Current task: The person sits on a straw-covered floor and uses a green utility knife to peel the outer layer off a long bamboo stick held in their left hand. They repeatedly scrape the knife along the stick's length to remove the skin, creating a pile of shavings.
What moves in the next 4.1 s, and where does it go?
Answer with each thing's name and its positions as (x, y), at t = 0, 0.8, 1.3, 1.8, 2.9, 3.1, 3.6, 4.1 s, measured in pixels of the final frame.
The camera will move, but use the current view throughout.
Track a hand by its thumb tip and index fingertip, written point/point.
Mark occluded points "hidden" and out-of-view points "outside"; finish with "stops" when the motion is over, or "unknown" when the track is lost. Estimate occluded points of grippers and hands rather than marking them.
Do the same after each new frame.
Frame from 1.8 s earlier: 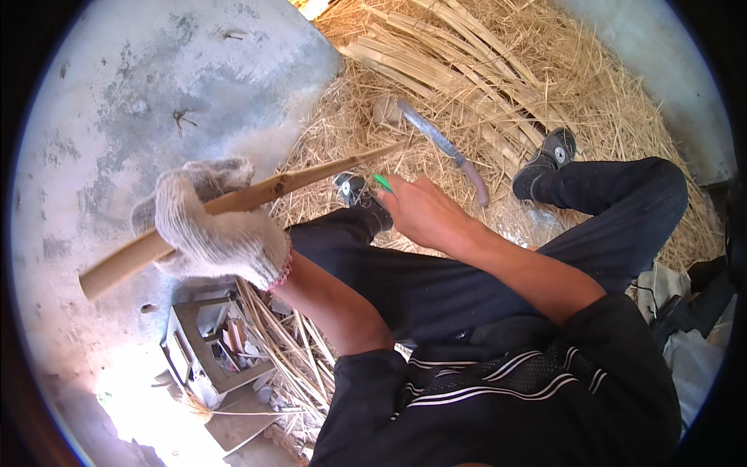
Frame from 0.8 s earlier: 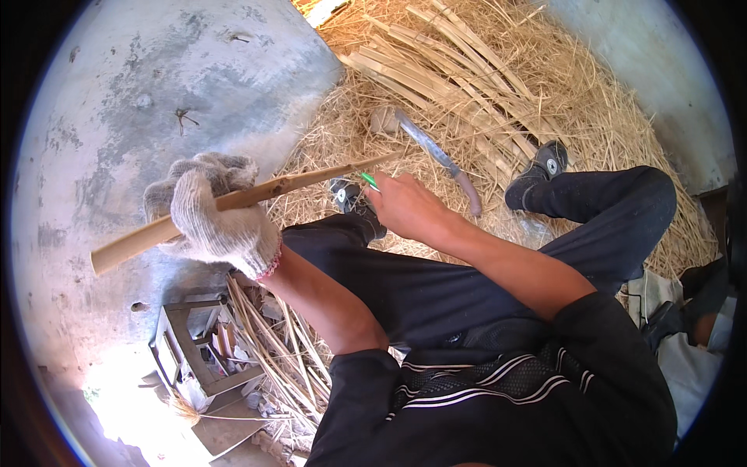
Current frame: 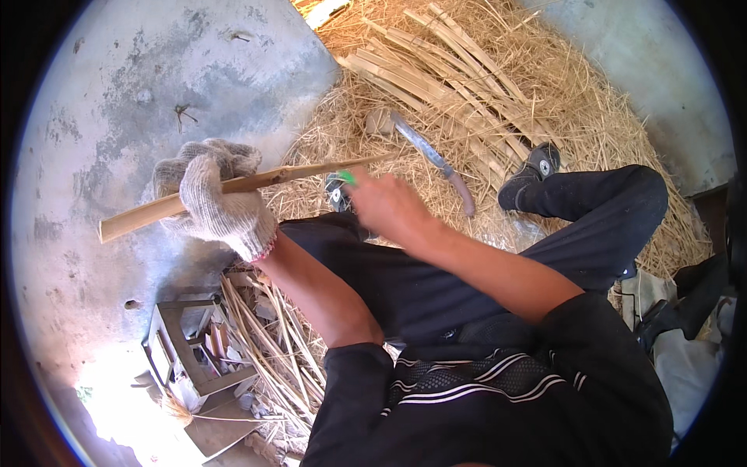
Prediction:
long bamboo strip: (266, 179) (266, 166) (273, 173) (273, 171) (281, 168) (280, 172) (267, 163) (253, 163)
green utility knife: (348, 177) (350, 177) (346, 173) (389, 176) (370, 181) (353, 181) (379, 167) (411, 148)
left hand: (201, 162)/(197, 185) (192, 155)/(196, 148) (196, 164)/(202, 160) (199, 160)/(201, 158) (213, 160)/(206, 178) (209, 155)/(205, 173) (195, 149)/(199, 162) (179, 149)/(169, 160)
right hand: (353, 195)/(362, 188) (359, 185)/(365, 177) (353, 190)/(364, 184) (386, 191)/(399, 190) (371, 193)/(380, 190) (366, 193)/(374, 190) (380, 175)/(388, 172) (411, 160)/(415, 158)

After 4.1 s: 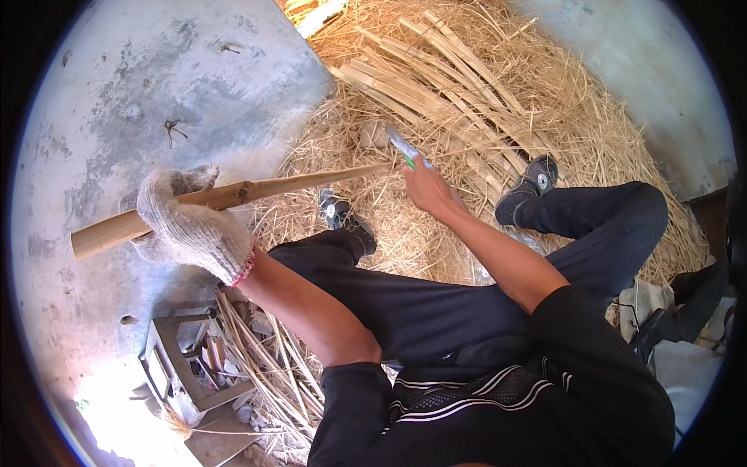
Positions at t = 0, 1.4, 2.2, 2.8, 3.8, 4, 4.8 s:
long bamboo strip: (243, 193) (247, 192) (248, 197) (239, 200) (247, 210) (245, 211) (246, 199)
green utility knife: (410, 162) (373, 179) (361, 181) (393, 180) (356, 188) (361, 184) (379, 176)
left hand: (162, 180)/(154, 191) (167, 184)/(152, 215) (166, 184)/(154, 204) (162, 199)/(155, 215) (169, 202)/(173, 214) (164, 205)/(167, 218) (171, 192)/(165, 204)
right hand: (409, 175)/(413, 172) (367, 190)/(375, 188) (364, 186)/(369, 179) (388, 189)/(393, 186) (364, 193)/(370, 191) (365, 191)/(371, 189) (378, 183)/(388, 179)

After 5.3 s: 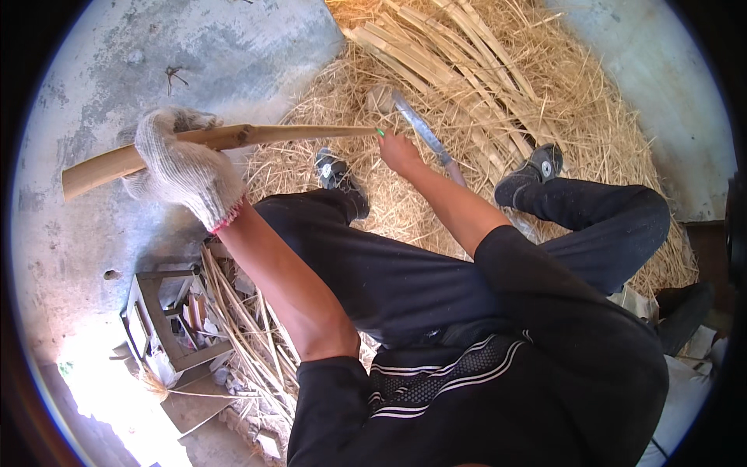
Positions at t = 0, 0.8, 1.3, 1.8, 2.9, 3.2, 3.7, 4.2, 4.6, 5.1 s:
long bamboo strip: (243, 135) (242, 140) (230, 149) (167, 81) (260, 54) (261, 66) (233, 110) (221, 65) (204, 82) (217, 88)
green utility knife: (381, 133) (381, 137) (388, 136) (403, 95) (388, 106) (414, 117) (349, 112) (364, 105) (371, 110) (372, 112)
left hand: (167, 118)/(165, 130) (157, 124)/(155, 135) (121, 149)/(130, 157) unknown
right hand: (379, 140)/(390, 140) (386, 146)/(391, 141) (381, 138)/(385, 142) (394, 105)/(396, 111) (387, 122)/(389, 116) (409, 133)/(412, 130) (355, 123)/(360, 126) (364, 115)/(372, 112) (375, 120)/(383, 114) (379, 119)/(387, 115)

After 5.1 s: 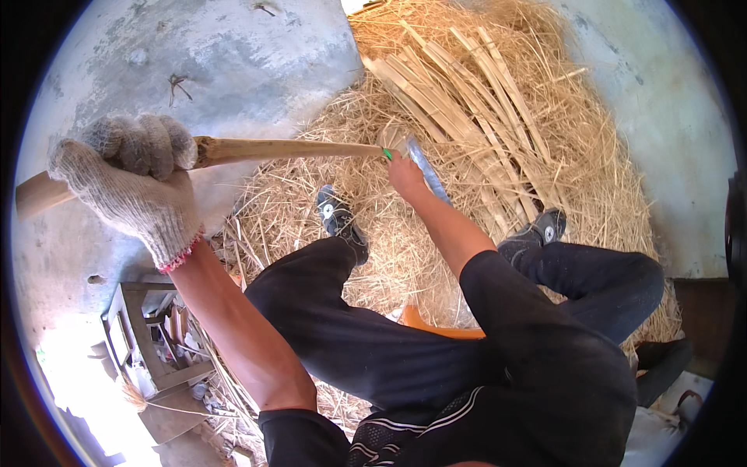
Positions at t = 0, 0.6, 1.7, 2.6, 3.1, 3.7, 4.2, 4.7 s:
long bamboo strip: (228, 151) (242, 122) (249, 94) (255, 87) (270, 72) (262, 68) (263, 64) (282, 49)
green utility knife: (386, 154) (397, 154) (429, 236) stops
machete with wooden handle: (438, 187) (438, 187) (443, 188) (413, 184) (418, 140) (419, 160) (439, 187) (452, 196)
left hand: (55, 138)/(121, 146) (77, 87)/(121, 116) unknown
right hand: (391, 161)/(399, 157) (399, 163)/(405, 159) (470, 222)/(470, 219) (432, 215)/(437, 216) (430, 201)/(435, 202) (433, 202)/(438, 202) (439, 206)/(444, 208) (440, 218)/(446, 220)

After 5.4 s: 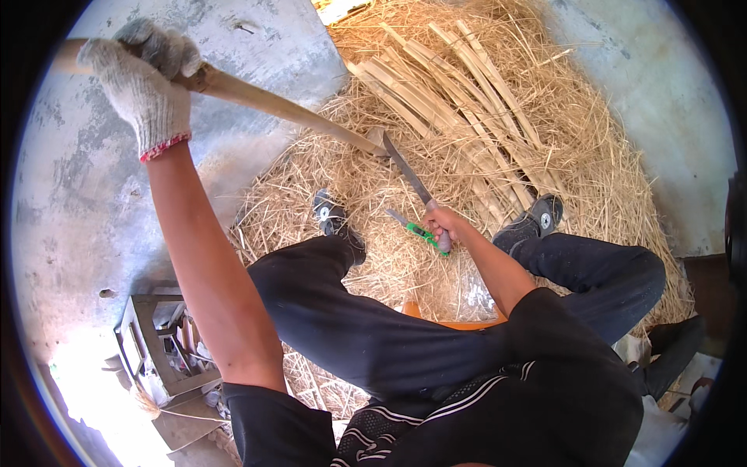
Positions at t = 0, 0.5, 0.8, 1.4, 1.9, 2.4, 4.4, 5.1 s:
long bamboo strip: (233, 89) (200, 139) (226, 100) (207, 95) (190, 100) (230, 220) (252, 435) (246, 436)
green utility knife: (419, 231) (419, 231) (414, 233) (431, 206) (394, 156) (367, 115) (289, 307) (370, 382)
machete with wooden handle: (421, 191) (400, 191) (441, 245) stops
left hand: (85, 52)/(148, 42) (72, 125)/(120, 108) (256, 92)/(261, 110) (251, 93)/(252, 99) (244, 101)/(250, 95) (313, 165)/(294, 128) unknown
right hand: (423, 215)/(425, 222) (436, 221)/(444, 214) (431, 244)/(433, 232) (431, 212)/(440, 208) (393, 161)/(398, 150) (347, 103)/(343, 122) (311, 334)/(309, 314) (369, 364)/(361, 322)

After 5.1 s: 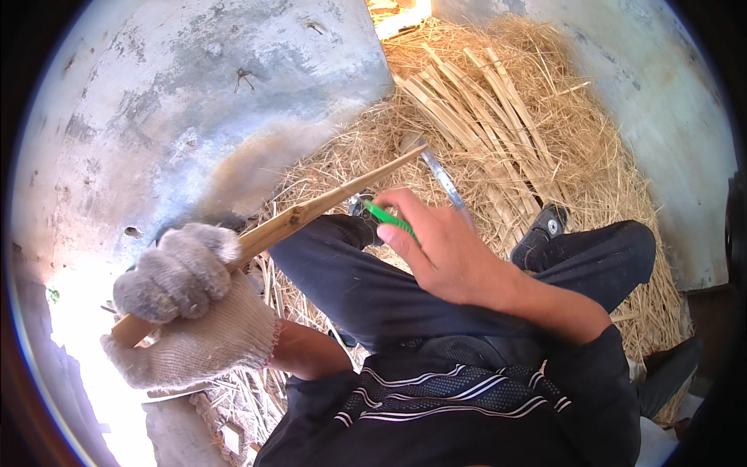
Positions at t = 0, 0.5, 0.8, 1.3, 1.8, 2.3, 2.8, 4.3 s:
long bamboo strip: (292, 218) (295, 242) (315, 236) (335, 227) (327, 206) (307, 244) (317, 231) (319, 231)
green utility knife: (388, 218) (390, 221) (375, 246) (376, 234) (375, 214) (392, 197) (382, 233) (361, 233)
left hand: (111, 321)/(172, 322) (141, 300)/(184, 318) (163, 285)/(200, 302) (189, 301)/(238, 313) (155, 247)/(219, 271) (113, 327)/(160, 353) (166, 310)/(201, 341) (181, 289)/(218, 303)
right hand: (386, 232)/(386, 207) (399, 231)/(401, 204) (381, 264)/(391, 252) (380, 257)/(390, 245) (381, 228)/(387, 216) (388, 212)/(385, 194) (389, 246)/(394, 238) (377, 249)/(392, 243)

